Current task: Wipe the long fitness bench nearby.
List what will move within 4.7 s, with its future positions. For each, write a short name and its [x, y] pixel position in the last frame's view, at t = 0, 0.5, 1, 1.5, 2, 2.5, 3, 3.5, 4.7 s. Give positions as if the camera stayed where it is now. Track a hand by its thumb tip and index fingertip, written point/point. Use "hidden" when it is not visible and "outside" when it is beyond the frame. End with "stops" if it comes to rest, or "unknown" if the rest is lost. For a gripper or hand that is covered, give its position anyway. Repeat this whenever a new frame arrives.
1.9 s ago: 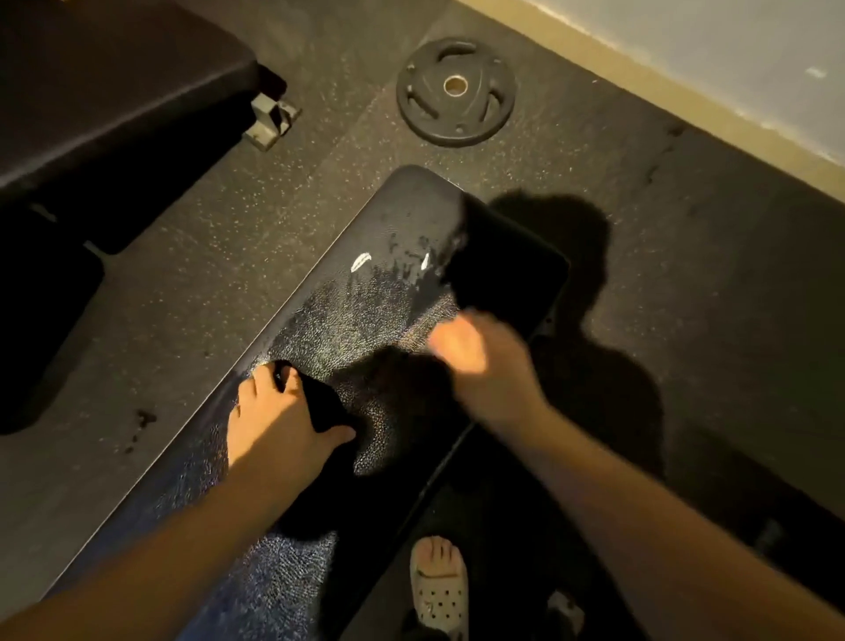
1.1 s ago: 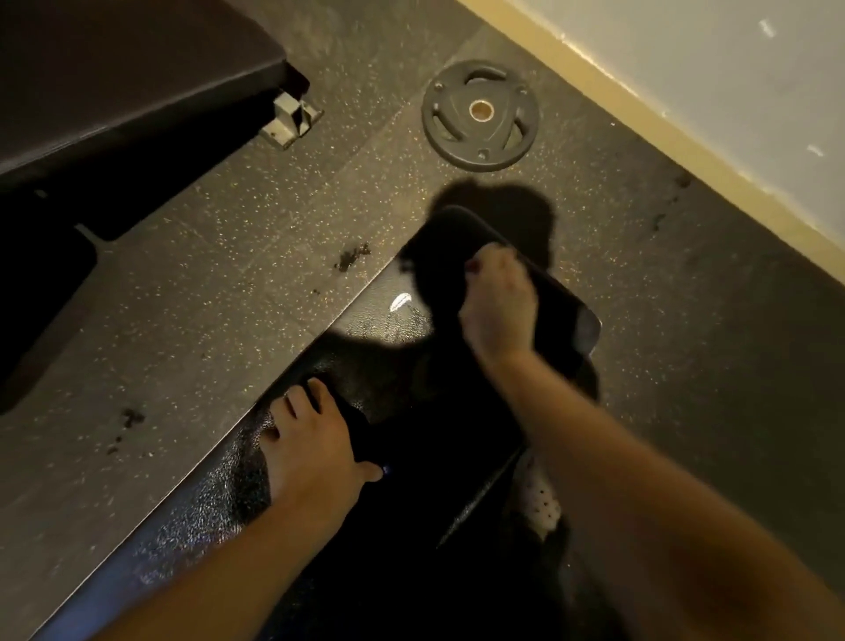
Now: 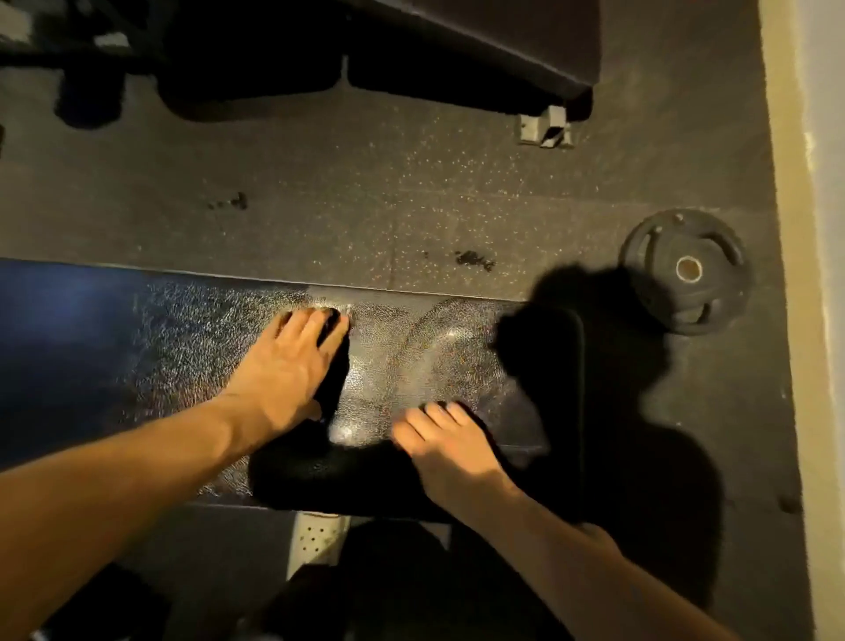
small reddish-brown cloth: hidden [518, 401] [478, 351] [306, 281] [463, 354] [483, 372] [477, 490] [505, 494] [526, 398]
left hand: [337, 406]/[342, 301] [418, 477]/[314, 402] [418, 489]/[323, 408] [404, 474]/[314, 396] [408, 478]/[317, 403] [415, 500]/[314, 400] [426, 513]/[317, 402] [392, 495]/[328, 455] [435, 516]/[372, 513]
right hand: [420, 450]/[407, 436] [535, 413]/[527, 413] [480, 353]/[480, 354] [325, 280]/[314, 279] [465, 356]/[467, 358] [485, 380]/[484, 382] [489, 489]/[477, 490] [517, 496]/[505, 496] [530, 400]/[523, 394]

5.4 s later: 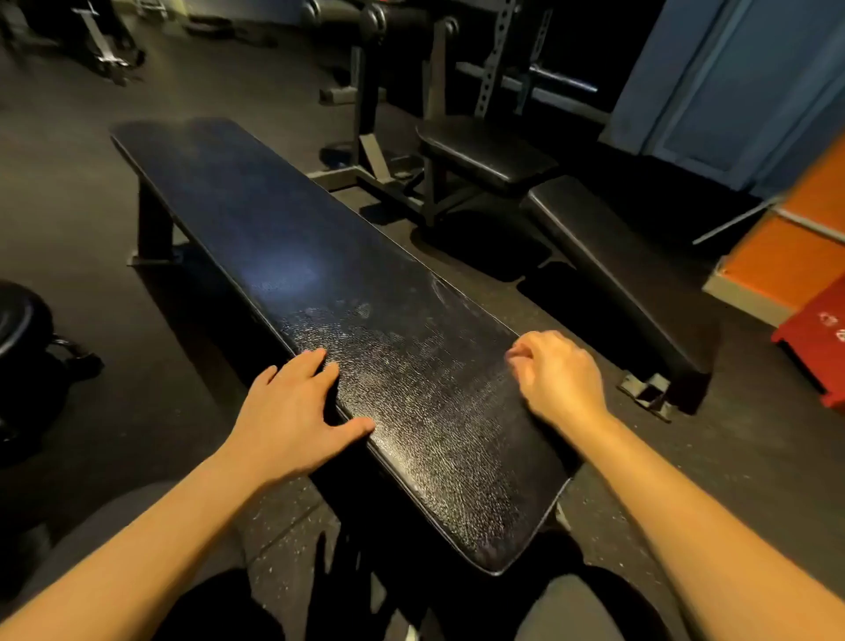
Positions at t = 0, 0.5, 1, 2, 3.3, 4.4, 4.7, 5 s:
small reddish-brown cloth: [515, 358] [483, 326] [473, 341] [406, 304] [323, 276] [396, 372] [483, 342] [526, 398]
left hand: [379, 417]/[336, 357] [338, 393]/[330, 373] [334, 384]/[332, 372] [350, 343]/[319, 324] [350, 348]/[323, 323] [353, 347]/[319, 335] [355, 344]/[317, 340] [357, 343]/[317, 351]
right hand: [519, 356]/[513, 355] [485, 329]/[482, 328] [476, 340]/[487, 307] [424, 321]/[402, 308] [342, 284]/[317, 285] [429, 393]/[386, 382] [502, 367]/[468, 347] [559, 431]/[514, 411]

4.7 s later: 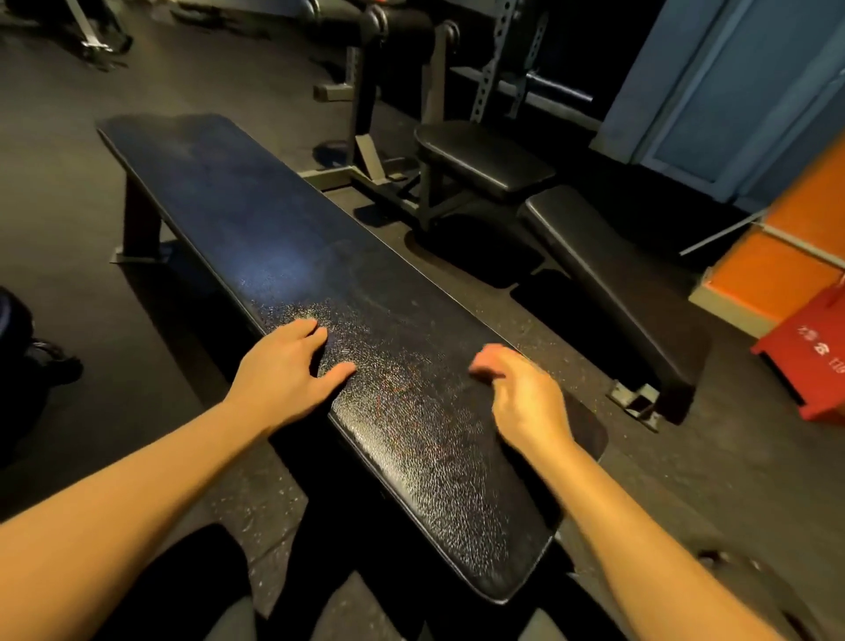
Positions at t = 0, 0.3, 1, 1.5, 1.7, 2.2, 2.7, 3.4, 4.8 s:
small reddish-brown cloth: [487, 361] [530, 419] [437, 592] [375, 515] [293, 500] [405, 559] [386, 530] [398, 552] [328, 454]
left hand: [358, 361]/[317, 354] [360, 360]/[318, 367] [401, 483]/[385, 443] [381, 510]/[368, 494] [283, 480]/[274, 492] [389, 524]/[388, 523] [371, 506]/[378, 485] [393, 527]/[398, 512] [313, 436]/[318, 429]
right hand: [506, 386]/[472, 365] [562, 453]/[518, 433] [476, 617]/[432, 592] [386, 482]/[385, 475] [420, 427]/[416, 425] [410, 441]/[400, 419] stops

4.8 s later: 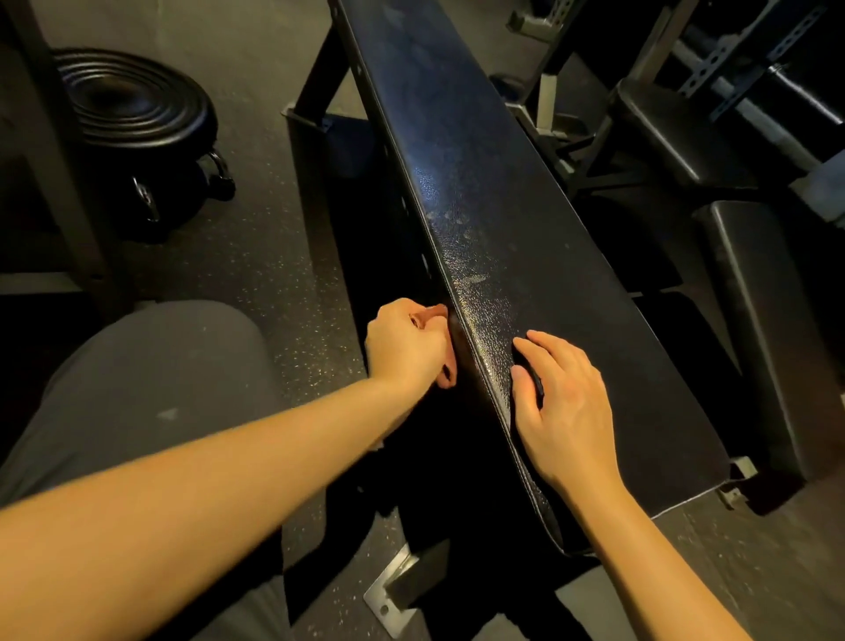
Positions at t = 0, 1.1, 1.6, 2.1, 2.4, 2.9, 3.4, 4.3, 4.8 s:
small reddish-brown cloth: [440, 344] [454, 342] [445, 337] [455, 358] [427, 298] [408, 235] [396, 225] [427, 292] [398, 203]
left hand: [434, 320]/[440, 317] [467, 347]/[452, 337] [455, 325]/[450, 316] [460, 353]/[460, 348] [430, 281]/[432, 275] [408, 226]/[405, 216] [401, 216]/[400, 205] [431, 277]/[433, 267] [399, 193]/[397, 185]
right hand: [522, 366]/[519, 342] [521, 368]/[521, 344] [521, 367]/[520, 344] [523, 368]/[522, 345] [522, 371]/[519, 348] [470, 241]/[468, 220] stops

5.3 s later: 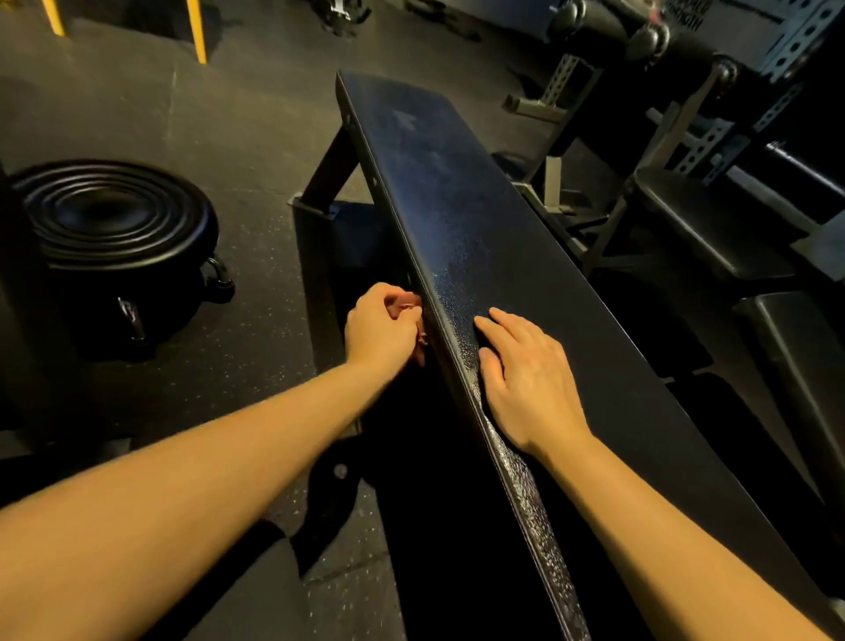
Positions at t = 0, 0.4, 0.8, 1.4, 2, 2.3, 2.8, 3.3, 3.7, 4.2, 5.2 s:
small reddish-brown cloth: [411, 321] [413, 333] [416, 338] [431, 361] [403, 266] [395, 262] [417, 332] [410, 375] [387, 252] [406, 274] [419, 319]
left hand: [414, 309]/[414, 298] [416, 324]/[419, 312] [419, 335]/[422, 322] [429, 341]/[434, 333] [403, 263]/[407, 256] [391, 255]/[397, 246] [419, 319]/[426, 312] [423, 356]/[426, 343] [381, 253]/[377, 227] [398, 293]/[402, 267] [418, 324]/[418, 312]

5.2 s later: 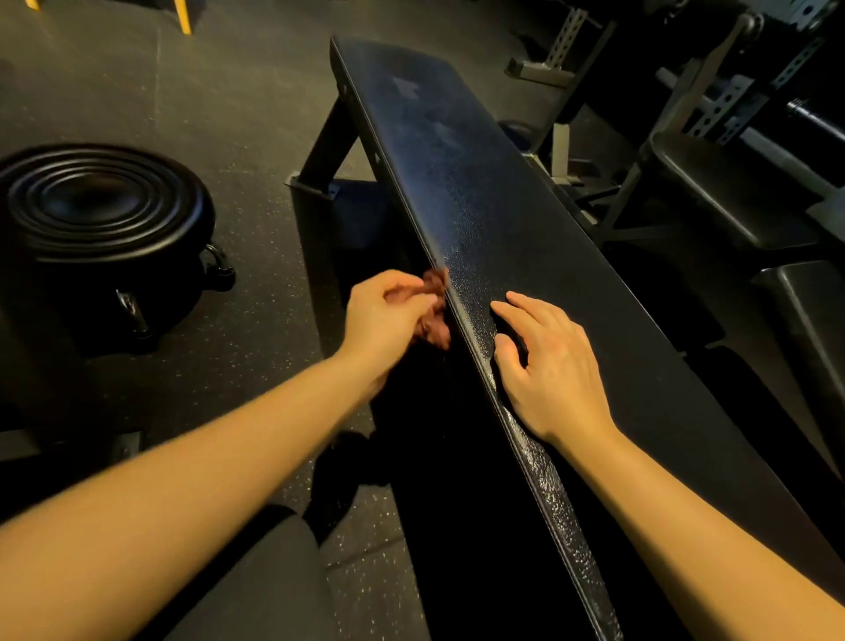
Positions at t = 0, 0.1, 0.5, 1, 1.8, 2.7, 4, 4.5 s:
small reddish-brown cloth: [430, 307] [438, 308] [425, 324] [436, 326] [393, 304] [358, 181] [369, 163] [372, 174]
left hand: [430, 312]/[430, 299] [437, 313]/[436, 302] [424, 323]/[421, 311] [426, 323]/[424, 300] [374, 278]/[377, 282] [337, 174]/[347, 167] [378, 165]/[379, 152] [381, 178]/[381, 160]
right hand: [504, 334]/[497, 304] [505, 335]/[498, 304] [504, 336]/[499, 304] [504, 334]/[497, 303] [498, 264]/[486, 242] [404, 120]/[397, 111] [376, 110]/[374, 92] [377, 112]/[375, 94]

